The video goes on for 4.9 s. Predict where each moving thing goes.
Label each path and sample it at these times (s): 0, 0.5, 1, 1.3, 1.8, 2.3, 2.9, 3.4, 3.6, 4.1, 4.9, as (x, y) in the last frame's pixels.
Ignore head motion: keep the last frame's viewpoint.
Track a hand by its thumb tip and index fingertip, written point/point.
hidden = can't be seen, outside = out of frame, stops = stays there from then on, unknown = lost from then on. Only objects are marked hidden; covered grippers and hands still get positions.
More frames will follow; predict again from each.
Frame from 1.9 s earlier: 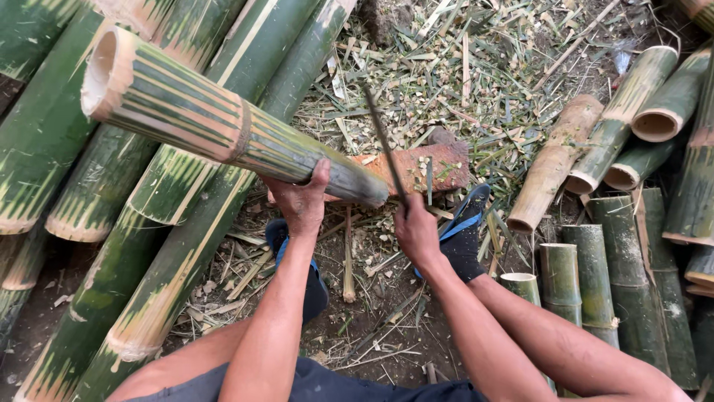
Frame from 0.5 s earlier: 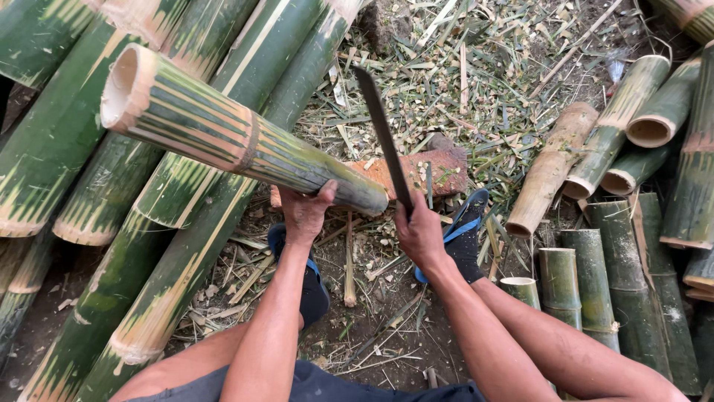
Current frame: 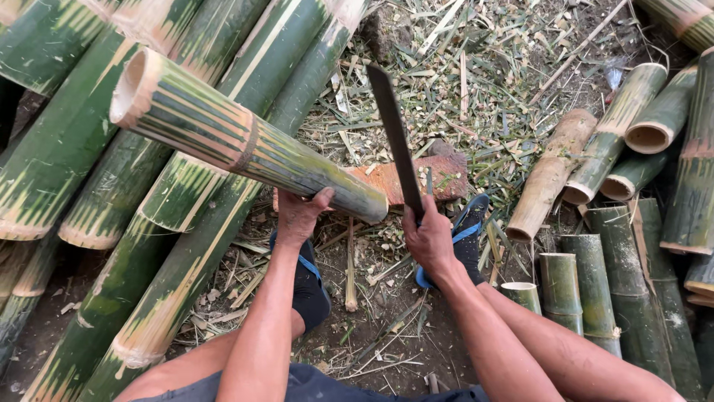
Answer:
striped green bamboo tube: (248, 144) (244, 148) (219, 147) (229, 157) (231, 154) (235, 154) (234, 154) (227, 156) (235, 152) (237, 148) (231, 154)
dark-bladed machete: (398, 143) (380, 150) (387, 189) (391, 139) (380, 148) (389, 141) (382, 147) (386, 178) (392, 138) (377, 142) (377, 177)
left hand: (331, 193)/(315, 170) (326, 198)/(309, 169) (308, 183)/(265, 161) (315, 188)/(282, 168) (319, 188)/(300, 167) (318, 187)/(303, 169) (315, 191)/(305, 176) (312, 182)/(256, 160) (316, 182)/(267, 161) (321, 179)/(277, 155) (313, 191)/(296, 167)
right hand: (408, 212)/(415, 209) (399, 213)/(402, 213) (397, 230)/(405, 226) (403, 213)/(409, 211) (398, 211)/(402, 214) (401, 209)/(407, 207) (397, 205)/(403, 207) (400, 224)/(407, 220) (405, 206)/(412, 205) (394, 204)/(399, 205) (394, 212)/(399, 204)

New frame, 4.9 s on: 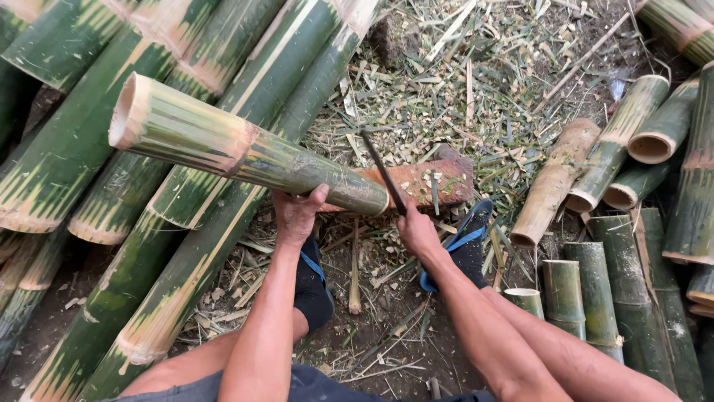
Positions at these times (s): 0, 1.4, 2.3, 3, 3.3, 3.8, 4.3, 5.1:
striped green bamboo tube: (245, 152) (252, 149) (248, 152) (264, 150) (254, 148) stops
dark-bladed machete: (385, 179) (385, 166) (386, 158) (391, 180) (398, 152) (394, 158) (398, 155) (391, 179)
left hand: (324, 190)/(307, 166) (333, 179)/(295, 158) (330, 186)/(315, 167) (337, 191)/(307, 159) (333, 175)/(276, 158) (335, 181)/(284, 162) (333, 182)/(292, 160) (331, 185)/(301, 160)
right hand: (401, 214)/(406, 206) (397, 208)/(405, 199) (405, 208)/(410, 205) (405, 222)/(412, 219) (411, 217)/(419, 213) (411, 214)/(417, 211) (411, 211)/(418, 207) (410, 217)/(416, 214)

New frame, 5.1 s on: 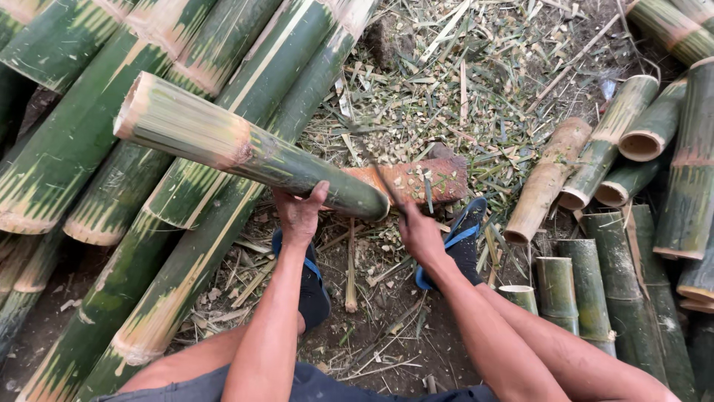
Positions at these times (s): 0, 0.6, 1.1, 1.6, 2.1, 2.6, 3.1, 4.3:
striped green bamboo tube: (247, 151) (244, 139) (254, 140) (236, 142) (241, 145) (239, 152) (230, 146) (238, 145)
dark-bladed machete: (386, 182) (386, 159) (375, 168) (384, 161) (368, 174) (379, 185) (384, 188) (380, 160)
left hand: (326, 189)/(297, 165) (321, 175)/(261, 153) (327, 180)/(271, 155) (315, 181)/(274, 155) (317, 187)/(278, 158) (314, 191)/(284, 160) (305, 180)/(249, 159) (313, 183)/(281, 158)
right hand: (405, 220)/(411, 217) (402, 219)/(410, 216) (394, 215)/(400, 211) (400, 215)/(406, 207) (392, 216)/(393, 207) (397, 223)/(402, 219) (394, 234)/(403, 229) (398, 217)/(405, 210)

